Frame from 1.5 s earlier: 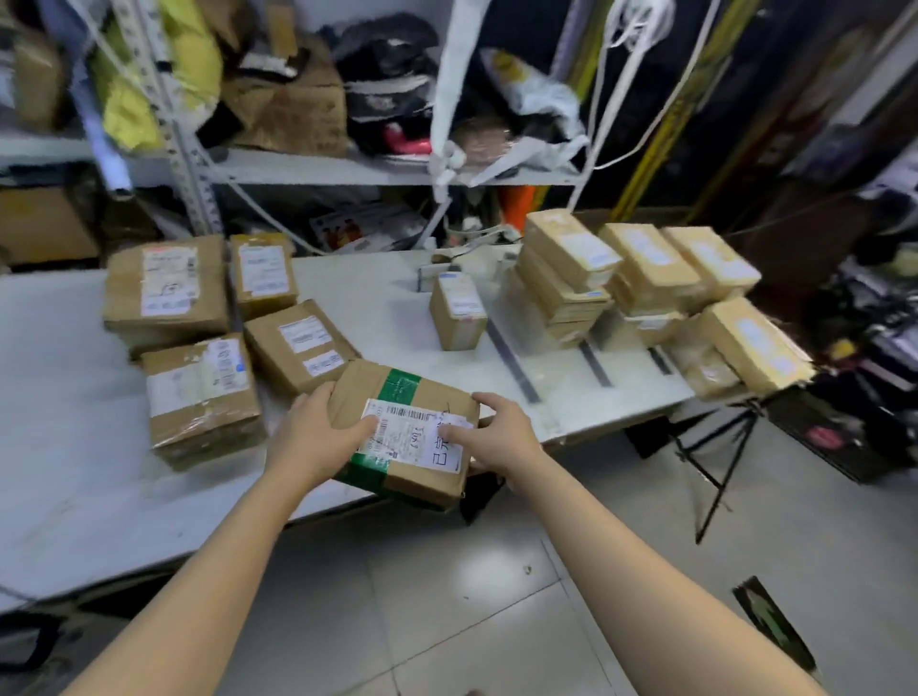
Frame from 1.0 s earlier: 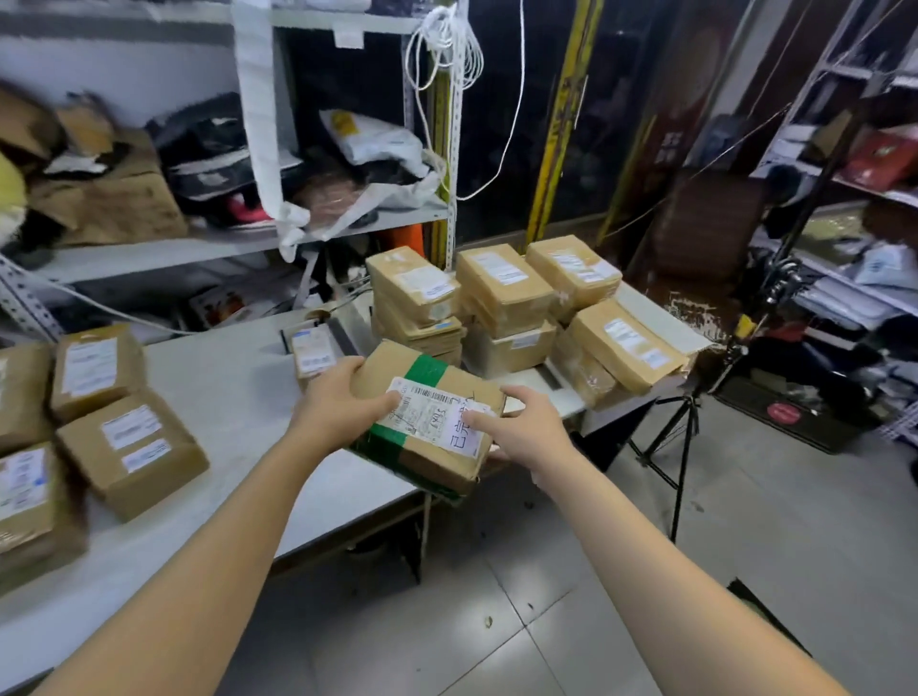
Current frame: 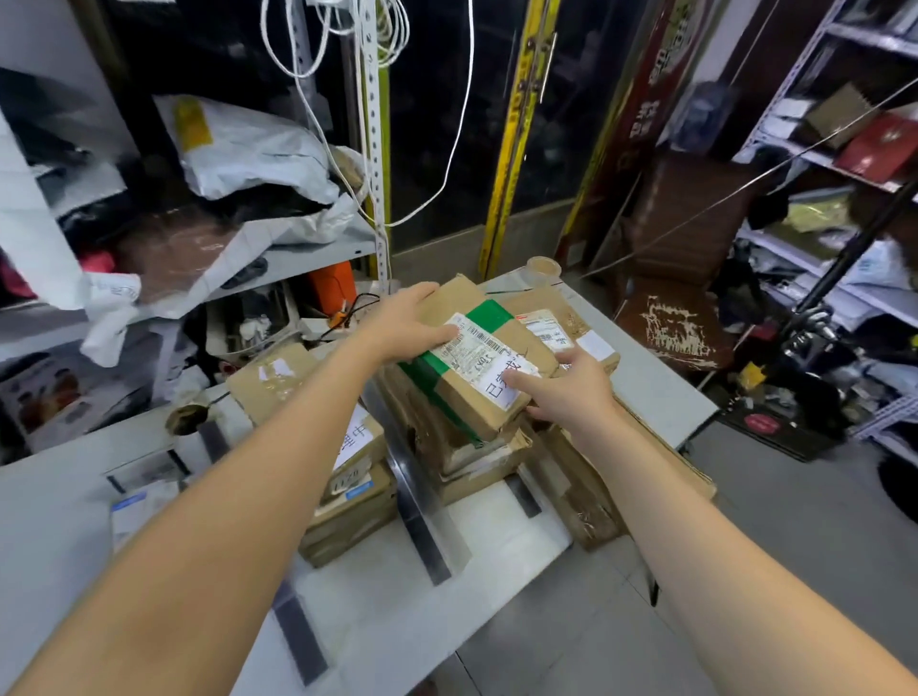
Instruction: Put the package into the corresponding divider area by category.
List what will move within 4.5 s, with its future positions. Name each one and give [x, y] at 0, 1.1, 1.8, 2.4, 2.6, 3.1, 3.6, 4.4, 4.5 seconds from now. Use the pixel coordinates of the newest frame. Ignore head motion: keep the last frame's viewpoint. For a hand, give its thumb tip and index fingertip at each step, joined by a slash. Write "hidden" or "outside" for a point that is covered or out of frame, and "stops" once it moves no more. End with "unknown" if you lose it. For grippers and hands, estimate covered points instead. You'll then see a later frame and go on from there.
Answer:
cardboard box with green tape: [478, 359] [467, 338] stops
left hand: [459, 326]/[436, 281] [101, 536]/[16, 468] outside outside outside outside outside outside outside
right hand: [505, 372]/[547, 361] [250, 539]/[266, 444] outside outside outside outside outside outside outside

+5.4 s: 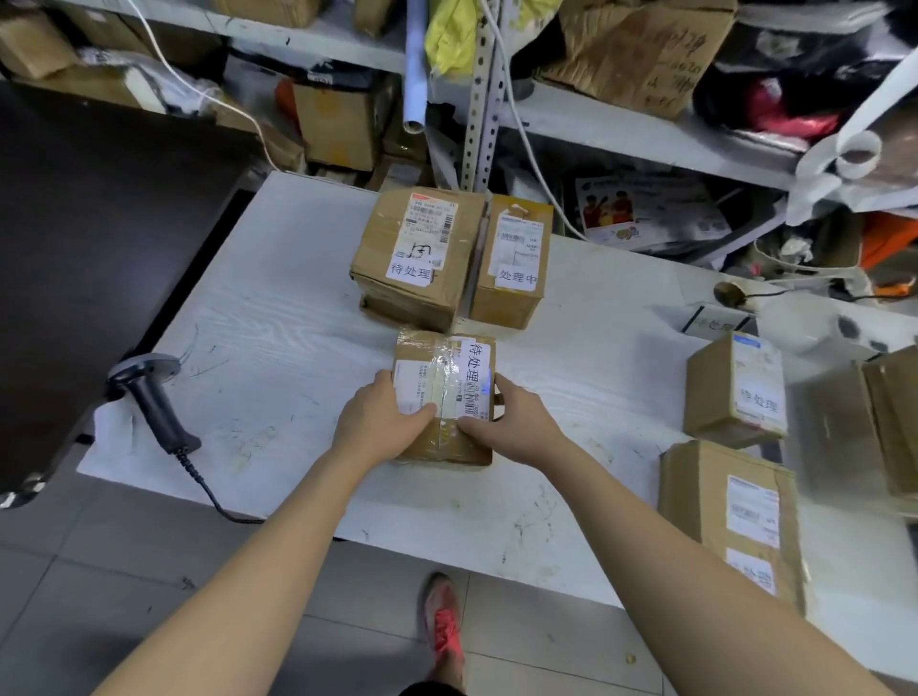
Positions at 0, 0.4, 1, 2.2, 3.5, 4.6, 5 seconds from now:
clear-taped box with blue-marked label: [445, 395] [609, 409] [827, 383] [815, 368] stops
worn box with red-topped label: [417, 254] [417, 254] [417, 254] [417, 254] [417, 301] [822, 564] [801, 539]
left hand: [436, 404]/[402, 382] [611, 426]/[559, 391] [826, 386]/[779, 344] [550, 285]/[513, 232] [391, 278]/[379, 259] [899, 598]/[827, 532] [846, 547]/[787, 491]
right hand: [466, 418]/[479, 384] [652, 448]/[656, 407] [873, 411]/[888, 363] [661, 290]/[663, 238] [443, 310]/[457, 280] outside [901, 599]/outside

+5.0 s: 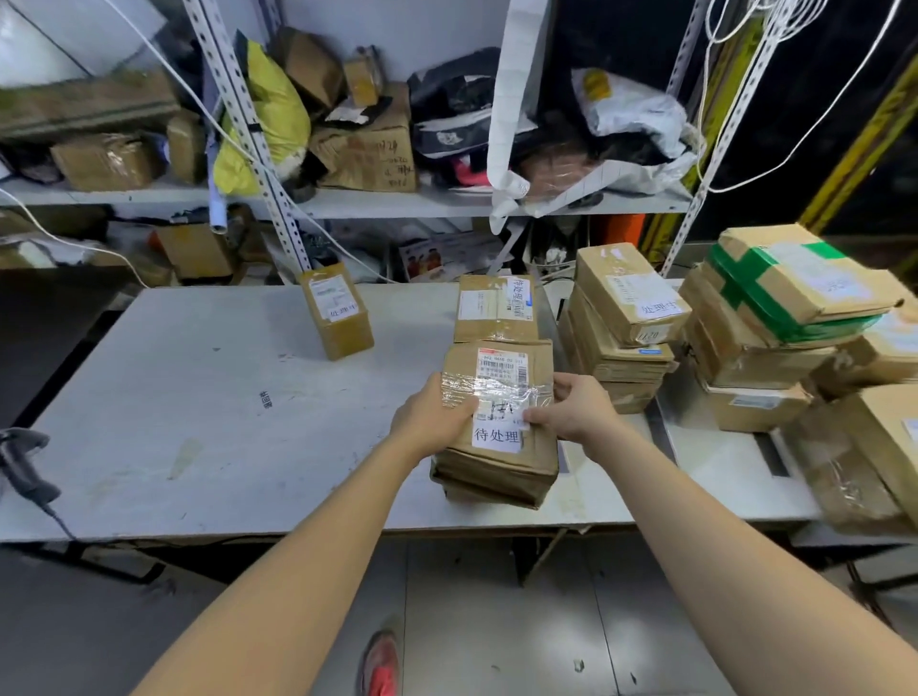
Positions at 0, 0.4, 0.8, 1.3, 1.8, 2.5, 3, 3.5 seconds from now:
small narrow box with yellow tape: [336, 310] [336, 310] [336, 310] [336, 310] [339, 305] [381, 260] [590, 286] [692, 430]
left hand: [475, 393]/[455, 378] [464, 389]/[435, 373] [352, 348]/[330, 322] [283, 297]/[271, 290] [329, 307]/[314, 291] [366, 277]/[351, 231] [615, 319]/[583, 250] [723, 446]/[694, 389]
right hand: [519, 418]/[529, 395] [528, 397]/[547, 392] [442, 353]/[450, 310] [334, 310]/[355, 287] [337, 311]/[347, 303] [380, 288]/[381, 268] [620, 328]/[634, 297] [733, 458]/[738, 435]

